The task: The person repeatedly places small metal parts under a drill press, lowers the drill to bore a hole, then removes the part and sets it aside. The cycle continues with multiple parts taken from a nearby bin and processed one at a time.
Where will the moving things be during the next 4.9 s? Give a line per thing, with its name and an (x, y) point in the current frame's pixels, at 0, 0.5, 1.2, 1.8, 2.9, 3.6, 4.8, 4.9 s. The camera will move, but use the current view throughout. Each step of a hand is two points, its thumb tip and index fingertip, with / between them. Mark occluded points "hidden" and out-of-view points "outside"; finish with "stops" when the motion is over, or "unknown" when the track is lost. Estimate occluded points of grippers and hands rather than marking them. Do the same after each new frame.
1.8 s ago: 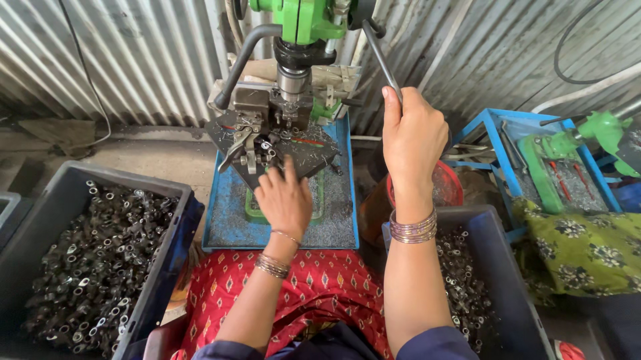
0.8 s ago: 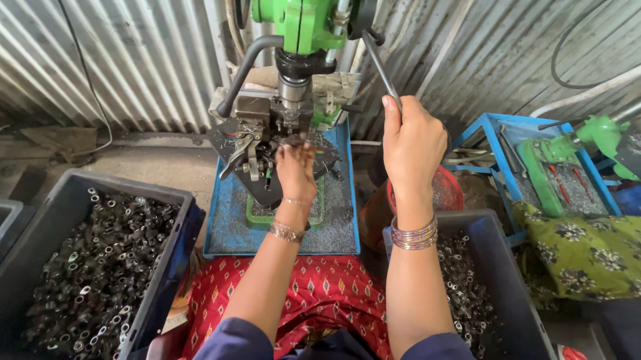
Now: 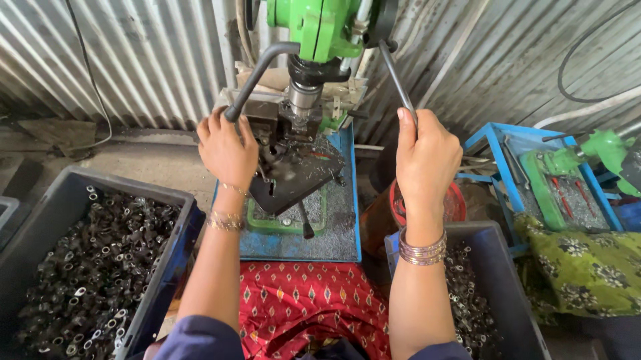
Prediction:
drill press feed handle: (398, 78) (397, 83) (389, 86) (389, 84) (388, 83) (388, 82) (379, 79) (379, 80)
left hand: (243, 116)/(232, 105) (257, 105)/(249, 113) (259, 106)/(252, 107) (258, 104)/(253, 103) (258, 104)/(250, 107) (258, 104)/(250, 109) (252, 106)/(238, 126) (251, 107)/(241, 116)
right hand: (404, 108)/(413, 123) (402, 115)/(410, 132) (388, 113)/(398, 119) (387, 112)/(396, 116) (386, 108)/(394, 113) (385, 108)/(393, 111) (377, 100)/(385, 100) (377, 99)/(384, 99)

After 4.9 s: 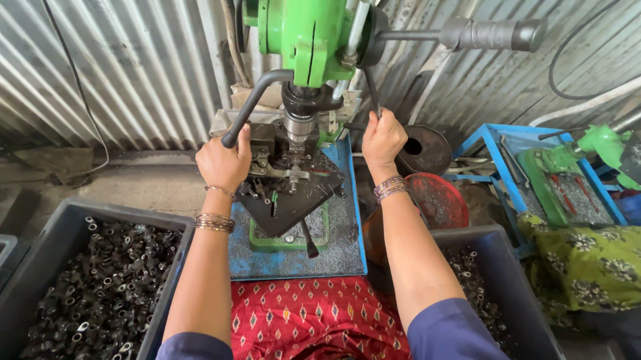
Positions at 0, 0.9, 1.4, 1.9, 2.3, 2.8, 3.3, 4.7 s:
drill press feed handle: (373, 91) (381, 93) (379, 91) (382, 91) (384, 92) (386, 95) (384, 94) (378, 96)
metal toggle clamp: (264, 170) (248, 174) (248, 174) (248, 174) (248, 174) (248, 174) (248, 174) (266, 167)
small dark metal part: hidden hidden hidden hidden (276, 191) (287, 162) (296, 159) (296, 159)
left hand: (247, 126)/(238, 135) (271, 148)/(282, 141) (339, 205)/(331, 177) (300, 206)/(292, 173) (304, 194)/(300, 183) (293, 162)/(278, 149) (305, 169)/(299, 156) (254, 125)/(249, 126)
right hand: (372, 110)/(379, 109) (389, 125)/(399, 141) (388, 124)/(398, 139) (391, 122)/(402, 141) (393, 123)/(404, 141) (394, 126)/(404, 142) (392, 126)/(403, 144) (379, 123)/(388, 126)

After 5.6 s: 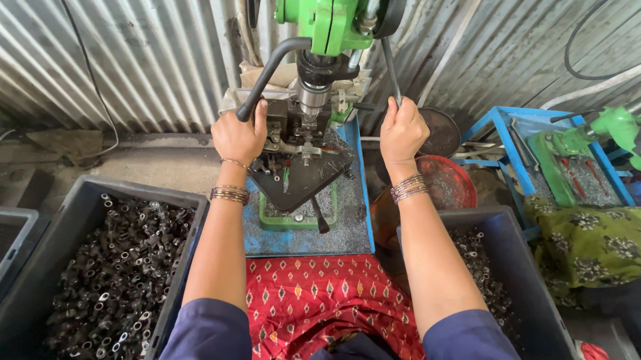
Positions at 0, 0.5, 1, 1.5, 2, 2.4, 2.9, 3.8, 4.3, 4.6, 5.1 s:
drill press feed handle: (392, 70) (393, 70) (392, 69) (393, 69) (391, 65) (392, 72) (402, 68) (390, 63) (391, 65) (393, 65) (406, 66)
metal toggle clamp: (277, 146) (278, 145) (279, 146) (279, 146) (281, 147) (279, 147) (262, 152) stops
small dark metal part: hidden hidden hidden hidden hidden hidden hidden (288, 156) (317, 150) (295, 144) (309, 138)
left hand: (266, 101)/(251, 121) (266, 99)/(253, 118) (266, 100)/(253, 116) (266, 100)/(256, 113) (265, 101)/(258, 106) (258, 110)/(250, 100) (295, 159)/(292, 143) (321, 151)/(302, 131) (324, 149)/(309, 137) (300, 136)/(289, 126) (312, 132)/(311, 130)
right hand: (391, 98)/(399, 101) (392, 97)/(399, 100) (391, 96)/(399, 98) (392, 94)/(400, 97) (387, 87)/(395, 89) (392, 100)/(397, 106) (411, 97)/(422, 119) (399, 96)/(410, 118) (400, 98)/(412, 119) (402, 98)/(414, 120) (414, 96)/(424, 115)

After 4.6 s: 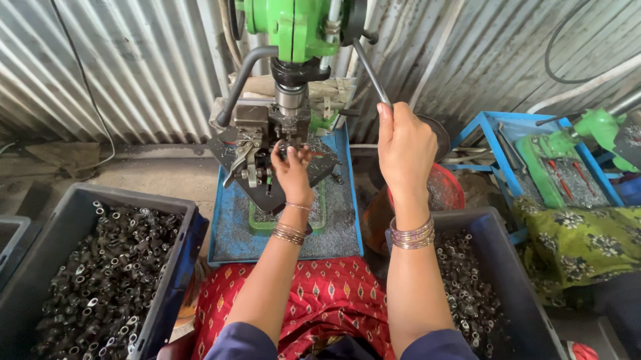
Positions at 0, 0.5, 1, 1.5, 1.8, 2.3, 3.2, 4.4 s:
drill press feed handle: (372, 72) (385, 73) (390, 73) (396, 77) (397, 78) (403, 74) (394, 80) (379, 79)
metal toggle clamp: (246, 157) (246, 157) (261, 155) (276, 150) (281, 152) (287, 148) (280, 152) (271, 153)
small dark metal part: (283, 150) (297, 145) (291, 142) stops
left hand: (289, 143)/(279, 134) (301, 139)/(301, 137) (242, 121)/(236, 116) (270, 112)/(259, 131) (279, 113)/(264, 132) (285, 111)/(272, 126) (274, 113)/(258, 134) (262, 113)/(246, 133)
right hand: (382, 103)/(394, 125) (394, 101)/(405, 119) (399, 103)/(408, 124) (405, 109)/(410, 122) (398, 107)/(406, 122) (404, 110)/(412, 121) (392, 106)/(403, 121) (379, 106)/(389, 115)

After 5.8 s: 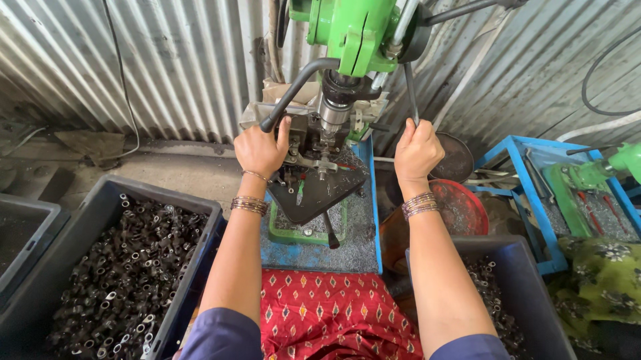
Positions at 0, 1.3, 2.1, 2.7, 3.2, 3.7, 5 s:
drill press feed handle: (412, 93) (432, 84) (449, 40) (452, 42) (454, 43) (445, 45) (445, 42)
metal toggle clamp: (298, 160) (282, 159) (283, 164) stops
left hand: (288, 118)/(272, 137) (296, 157)/(276, 138) (467, 268)/(480, 214) outside (343, 193)/(354, 188) (312, 147)/(311, 142) (303, 187)/(289, 169)
right hand: (408, 114)/(417, 122) (443, 115)/(452, 131) (485, 45)/(502, 54) unknown

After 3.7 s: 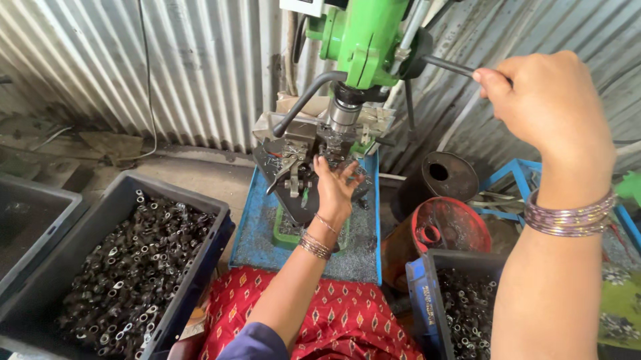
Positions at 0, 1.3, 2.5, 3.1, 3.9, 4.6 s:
metal toggle clamp: (290, 167) (290, 167) (290, 167) (290, 167) (290, 167) (303, 161)
small dark metal part: hidden hidden (320, 161) (321, 166) (328, 161) (336, 156)
left hand: (319, 157)/(319, 153) (309, 195)/(296, 177) (324, 154)/(331, 150) (331, 162)/(331, 157) (325, 156)/(329, 152) (291, 127)/(285, 100)
right hand: (479, 71)/(487, 92) (477, 66)/(489, 85) (474, 65)/(485, 85) (474, 66)/(487, 88) (475, 66)/(487, 86) (467, 81)/(490, 102)

